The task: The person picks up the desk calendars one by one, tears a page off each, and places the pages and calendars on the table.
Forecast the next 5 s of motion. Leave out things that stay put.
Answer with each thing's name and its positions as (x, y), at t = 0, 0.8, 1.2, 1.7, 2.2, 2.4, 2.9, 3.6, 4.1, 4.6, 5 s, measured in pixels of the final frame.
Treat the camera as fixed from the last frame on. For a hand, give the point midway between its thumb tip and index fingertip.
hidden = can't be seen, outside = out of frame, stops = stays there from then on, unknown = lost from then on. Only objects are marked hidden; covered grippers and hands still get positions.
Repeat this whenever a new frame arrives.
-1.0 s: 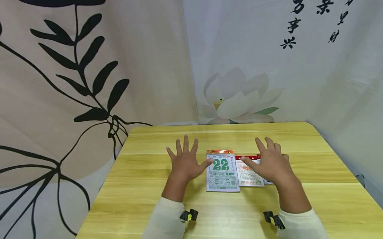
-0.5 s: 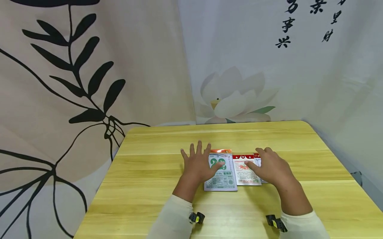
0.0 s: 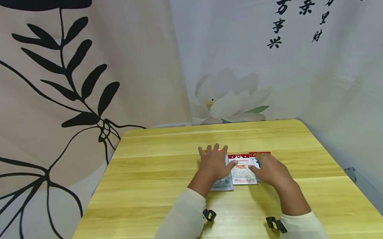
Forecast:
tear-off calendar with black numerals: (259, 160) (259, 160) (259, 160) (259, 160) (259, 160) (259, 160) (259, 160) (266, 158) (261, 156) (255, 152) (249, 151)
left hand: (228, 153) (240, 154) (242, 154) (248, 154) (246, 157) (245, 157) (247, 154) (254, 148) (248, 144) (238, 139) (232, 138)
right hand: (249, 165) (254, 169) (254, 172) (256, 172) stops

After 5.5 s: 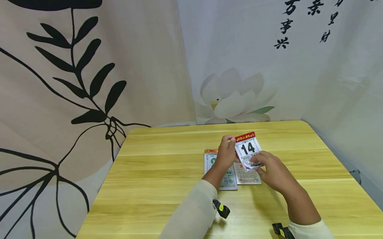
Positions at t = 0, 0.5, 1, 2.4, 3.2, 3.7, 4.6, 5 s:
tear-off calendar with black numerals: (248, 151) (246, 153) (244, 154) (238, 159) (238, 164) (235, 164) (232, 164) (232, 164)
calendar page numbered 14: hidden hidden hidden (238, 162) (242, 158) (249, 155) (272, 149) (276, 149)
left hand: (231, 137) (229, 139) (228, 140) (223, 144) (222, 147) (219, 147) (216, 148) (216, 149)
right hand: (249, 167) (245, 166) (240, 164) (239, 160) (245, 157) (257, 152) (283, 147) (286, 149)

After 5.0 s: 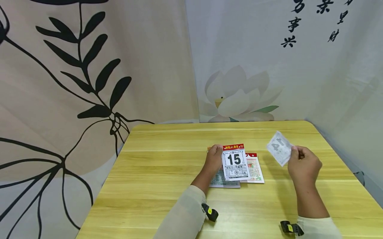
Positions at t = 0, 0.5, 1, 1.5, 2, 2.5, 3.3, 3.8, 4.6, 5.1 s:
tear-off calendar with black numerals: (235, 163) (238, 165) (241, 167) (252, 166) (267, 168) (271, 169) (275, 168) stops
calendar page numbered 14: (280, 148) (290, 149) (301, 154) (306, 157) (297, 162) (293, 162) (294, 165) (297, 165) (296, 164) (301, 167)
left hand: (219, 147) (222, 148) (226, 150) (236, 148) (250, 150) (257, 153) (264, 160) (269, 169) (259, 157) (240, 153)
right hand: (290, 148) (297, 152) (304, 156) (305, 161) (296, 167) (289, 169) (286, 177) (286, 178) (285, 174) (274, 169)

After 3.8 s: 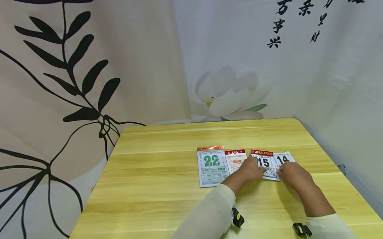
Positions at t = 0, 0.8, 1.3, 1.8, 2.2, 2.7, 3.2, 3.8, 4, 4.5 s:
tear-off calendar with red print: (237, 161) (237, 161) (237, 161) (237, 161) (237, 161) (237, 161) (239, 164) (239, 164) (238, 164) (229, 167)
tear-off calendar with green 22: (213, 167) (213, 167) (213, 167) (213, 167) (213, 167) (213, 167) (213, 167) (207, 166) (206, 165) (200, 167)
left hand: (258, 166) (249, 154) (231, 151) (226, 149) (225, 149) (225, 151) (225, 153) (225, 152) (223, 153) (218, 154)
right hand: (275, 174) (274, 169) (263, 165) (249, 169) (237, 169) (233, 168) (231, 170) (231, 171) (230, 171) (227, 171)

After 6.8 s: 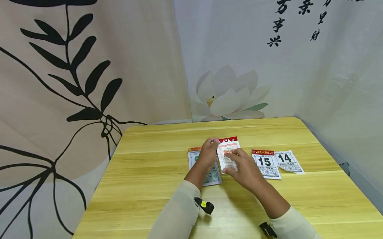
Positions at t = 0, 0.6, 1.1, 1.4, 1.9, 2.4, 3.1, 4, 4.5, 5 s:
right hand: (220, 162) (220, 163) (218, 165) (219, 164) (218, 165) (217, 166) (217, 165) (219, 160) (225, 155) (223, 158)

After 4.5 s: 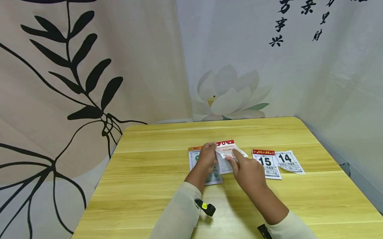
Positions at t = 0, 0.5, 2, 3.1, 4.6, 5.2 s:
right hand: (226, 155) (225, 157) (223, 165) (228, 161) (220, 174) (218, 163)

